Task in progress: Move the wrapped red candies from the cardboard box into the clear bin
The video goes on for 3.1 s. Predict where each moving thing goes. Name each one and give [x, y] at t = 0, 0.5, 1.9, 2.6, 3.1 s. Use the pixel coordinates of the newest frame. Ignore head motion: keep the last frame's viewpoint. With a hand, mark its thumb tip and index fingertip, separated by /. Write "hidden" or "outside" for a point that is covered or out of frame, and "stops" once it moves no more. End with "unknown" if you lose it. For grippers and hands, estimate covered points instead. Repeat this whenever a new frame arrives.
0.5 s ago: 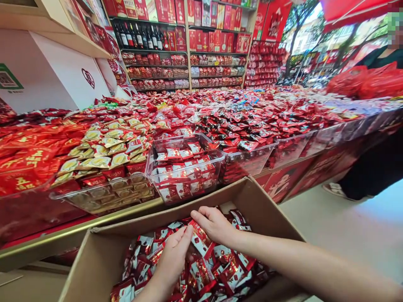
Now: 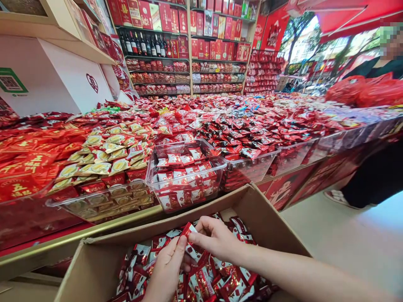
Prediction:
red and white wrapped candy: [192, 242] [189, 242] [189, 250] [185, 247] [177, 182]
left hand: [187, 237]/[193, 242] [182, 232]/[201, 242] [200, 262]/[197, 262] [193, 261]/[195, 246] [173, 245]/[191, 247]
right hand: [191, 239]/[199, 240] [192, 253]/[197, 249] [195, 244]/[202, 243] [194, 242]/[195, 234] [195, 206]/[189, 204]

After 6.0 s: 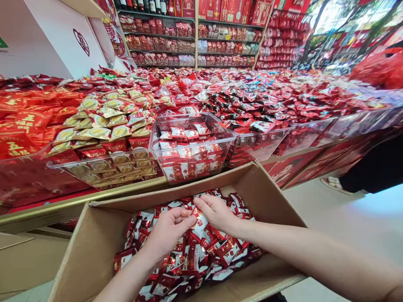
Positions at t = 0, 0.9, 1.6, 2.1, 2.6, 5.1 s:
red and white wrapped candy: [198, 223] [193, 226] [187, 139] [180, 145] hidden hidden
left hand: [198, 217]/[196, 218] [188, 220]/[188, 229] [187, 217]/[189, 225] [188, 240]/[191, 241] [198, 269]/[196, 247] unknown
right hand: [195, 200]/[205, 212] [197, 230]/[197, 215] [185, 142]/[186, 139] [183, 150]/[188, 146] [170, 128]/[176, 133] [165, 137]/[167, 135]

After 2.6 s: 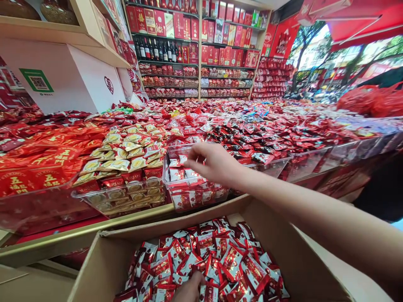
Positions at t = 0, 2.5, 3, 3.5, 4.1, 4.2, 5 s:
red and white wrapped candy: hidden hidden hidden hidden [204, 252] [205, 250] [202, 244]
right hand: [187, 164]/[191, 166] [177, 164]/[179, 163] [169, 203]/[168, 204] [204, 255]/[204, 253] [203, 224]/[214, 237] [205, 221]/[215, 235] [205, 234]/[206, 235]

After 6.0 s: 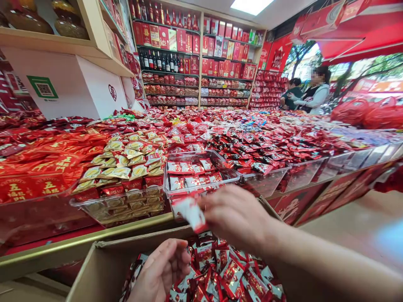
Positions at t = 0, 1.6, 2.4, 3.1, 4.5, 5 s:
red and white wrapped candy: hidden [213, 289] [213, 260] [202, 270] [201, 176] [202, 177]
right hand: [208, 236]/[203, 233] [205, 273]/[212, 270] [212, 231]/[224, 248] [210, 263]/[213, 256] [208, 177]/[206, 175] [211, 182]/[209, 185]

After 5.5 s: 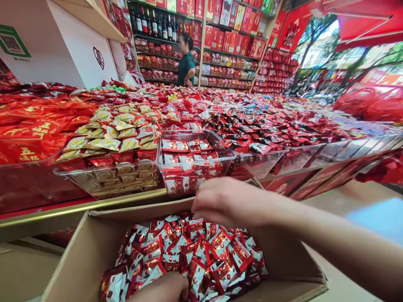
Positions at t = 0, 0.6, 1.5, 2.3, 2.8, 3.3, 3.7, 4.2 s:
red and white wrapped candy: hidden [202, 252] [195, 238] [205, 144] [203, 149] [199, 154] hidden hidden
left hand: outside [202, 236]/[199, 230] [191, 239]/[190, 258] [177, 233]/[187, 240] [182, 235]/[190, 238] [194, 265]/[194, 267] [171, 293]/[181, 266] [176, 280]/[181, 270]
right hand: [200, 215]/[198, 215] [196, 224]/[208, 236] [206, 222]/[203, 219] [214, 144]/[211, 145] [216, 159]/[212, 157] [207, 157]/[203, 158] [189, 194]/[182, 196] [187, 292]/[187, 264]

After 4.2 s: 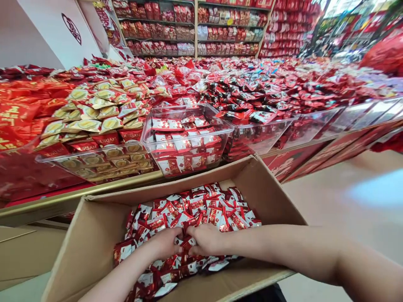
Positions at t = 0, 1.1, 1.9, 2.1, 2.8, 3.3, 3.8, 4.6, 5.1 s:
red and white wrapped candy: [184, 242] [188, 211] [186, 217] [187, 208] [185, 209] [202, 105] [205, 113] [200, 118] [197, 125]
left hand: [179, 249]/[183, 241] [181, 209]/[186, 210] [178, 208]/[180, 207] [181, 210]/[176, 194] [188, 216]/[191, 205] [185, 215]/[189, 208] [188, 220]/[191, 214] stops
right hand: [189, 258]/[190, 236] [189, 193]/[193, 200] [187, 211]/[186, 202] [187, 202]/[189, 194] [187, 197]/[191, 199] [223, 94]/[214, 94] [218, 129]/[216, 128] [211, 118]/[200, 123] [210, 120]/[204, 126]

